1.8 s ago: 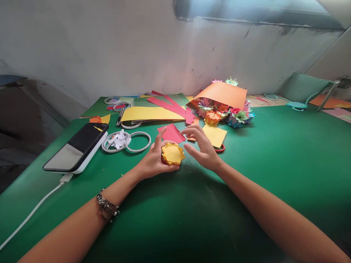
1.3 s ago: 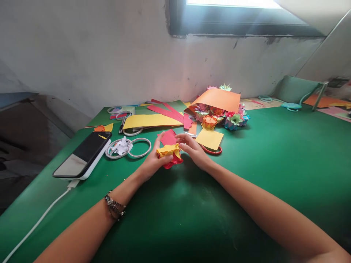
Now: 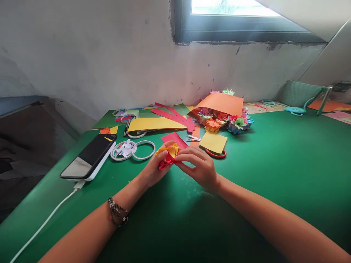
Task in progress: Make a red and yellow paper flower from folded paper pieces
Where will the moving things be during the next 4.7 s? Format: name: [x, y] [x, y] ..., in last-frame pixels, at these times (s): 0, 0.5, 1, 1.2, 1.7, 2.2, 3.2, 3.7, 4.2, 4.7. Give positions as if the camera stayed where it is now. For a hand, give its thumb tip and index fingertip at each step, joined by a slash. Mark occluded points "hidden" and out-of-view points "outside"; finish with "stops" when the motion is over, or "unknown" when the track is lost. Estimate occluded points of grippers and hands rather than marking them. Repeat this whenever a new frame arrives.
red and yellow paper flower: [168, 156] [174, 154] [174, 154] [175, 154] [177, 159] [179, 161] [177, 163] [175, 163] [174, 161] [175, 160]
left hand: [170, 148]/[176, 139] [169, 146]/[179, 141] [174, 148]/[180, 146] [174, 148]/[177, 146] [178, 150]/[176, 150] [190, 172]/[178, 145] [185, 163]/[178, 158] [184, 163]/[177, 157] [183, 162]/[176, 155] [182, 166]/[176, 154]
right hand: [176, 164]/[173, 161] [176, 161]/[174, 143] [178, 160]/[173, 157] [176, 164]/[176, 154] [179, 159]/[177, 155] [184, 150]/[183, 152] [182, 154]/[181, 157] [185, 156]/[179, 158] [187, 156]/[179, 159] [187, 155]/[180, 153]

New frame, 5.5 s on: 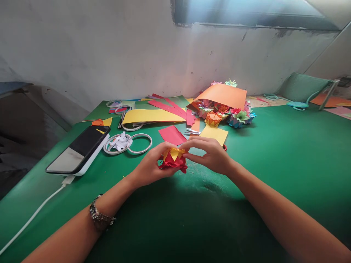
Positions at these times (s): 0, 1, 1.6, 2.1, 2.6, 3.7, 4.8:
left hand: [178, 167]/[178, 153] [179, 160]/[173, 149] [178, 164]/[174, 150] [177, 167]/[174, 154] [178, 165]/[174, 153] [177, 161]/[171, 148] [170, 154]/[174, 141]
right hand: [182, 156]/[178, 152] [190, 150]/[179, 148] [187, 152]/[182, 154] [184, 154]/[179, 153] [185, 159]/[179, 155] [188, 160]/[173, 158] [177, 160]/[176, 152]

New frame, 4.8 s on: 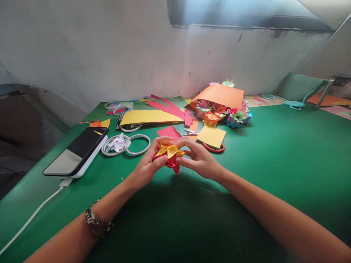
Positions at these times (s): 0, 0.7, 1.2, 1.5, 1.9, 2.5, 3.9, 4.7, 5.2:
red and yellow paper flower: [169, 156] [168, 157] [173, 152] [174, 153] [174, 153] [173, 154] [166, 163] [165, 155] [167, 156]
left hand: [167, 155]/[171, 142] [169, 159]/[170, 144] [174, 149]/[169, 139] [175, 150]/[178, 140] [176, 153]/[177, 136] [175, 163]/[172, 132] [178, 179]/[184, 137] [174, 163]/[167, 140] [173, 163]/[168, 142]
right hand: [174, 160]/[173, 152] [171, 161]/[170, 152] [175, 156]/[175, 146] [175, 156]/[174, 146] [176, 159]/[174, 147] [172, 166]/[169, 145] [180, 163]/[172, 153] [178, 157]/[178, 154] [181, 157]/[179, 156]

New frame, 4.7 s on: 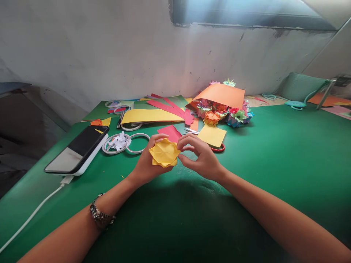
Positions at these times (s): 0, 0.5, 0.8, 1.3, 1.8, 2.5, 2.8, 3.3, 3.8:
left hand: [174, 162]/[168, 138] [173, 162]/[168, 141] [171, 159]/[170, 142] [170, 157]/[171, 142] [172, 159]/[172, 144] [172, 161]/[170, 144] [174, 164]/[170, 142] [178, 155]/[161, 138] [179, 154]/[161, 137]

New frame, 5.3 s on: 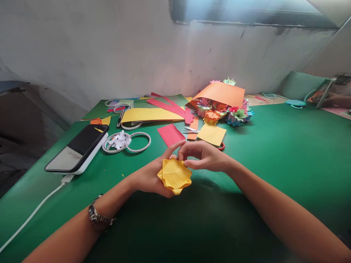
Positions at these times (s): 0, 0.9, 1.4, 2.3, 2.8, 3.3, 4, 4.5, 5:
red and yellow paper flower: [175, 175] [177, 168] [176, 163] [169, 153] [174, 150] [173, 158] [175, 151] [170, 152] [173, 156]
left hand: [181, 194]/[189, 143] [174, 166]/[187, 136] [174, 166]/[180, 150] [175, 153]/[178, 148] [170, 145]/[179, 144] [180, 153]/[172, 133] [171, 145]/[173, 131] [167, 145]/[182, 143] [170, 149]/[183, 150]
right hand: [182, 164]/[181, 163] [176, 156]/[179, 158] [179, 152]/[178, 153] [177, 161]/[168, 139] [175, 156]/[175, 146] [169, 165]/[164, 148] [173, 159]/[171, 145] [182, 156]/[174, 143] [178, 158]/[174, 151]

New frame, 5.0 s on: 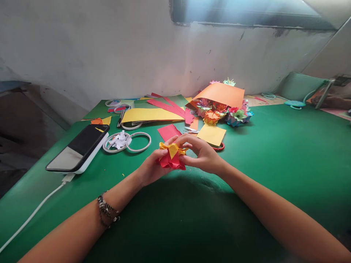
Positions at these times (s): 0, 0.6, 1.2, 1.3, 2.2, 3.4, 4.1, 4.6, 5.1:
red and yellow paper flower: [173, 156] [173, 157] [171, 151] [170, 148] [173, 155] [175, 148] [168, 150] [168, 154] [169, 153]
left hand: [170, 149]/[183, 150] [169, 150]/[185, 152] [167, 144]/[179, 137] [167, 143]/[171, 129] [167, 165]/[170, 131] [164, 155]/[173, 153] [173, 161]/[172, 132] [171, 166]/[170, 131] [173, 162]/[170, 130]
right hand: [178, 158]/[174, 151] [179, 162]/[173, 151] [184, 151]/[177, 140] [184, 150]/[176, 134] [182, 146]/[174, 133] [181, 143]/[175, 138] [178, 155]/[172, 142] [174, 166]/[168, 145] [175, 164]/[168, 148]

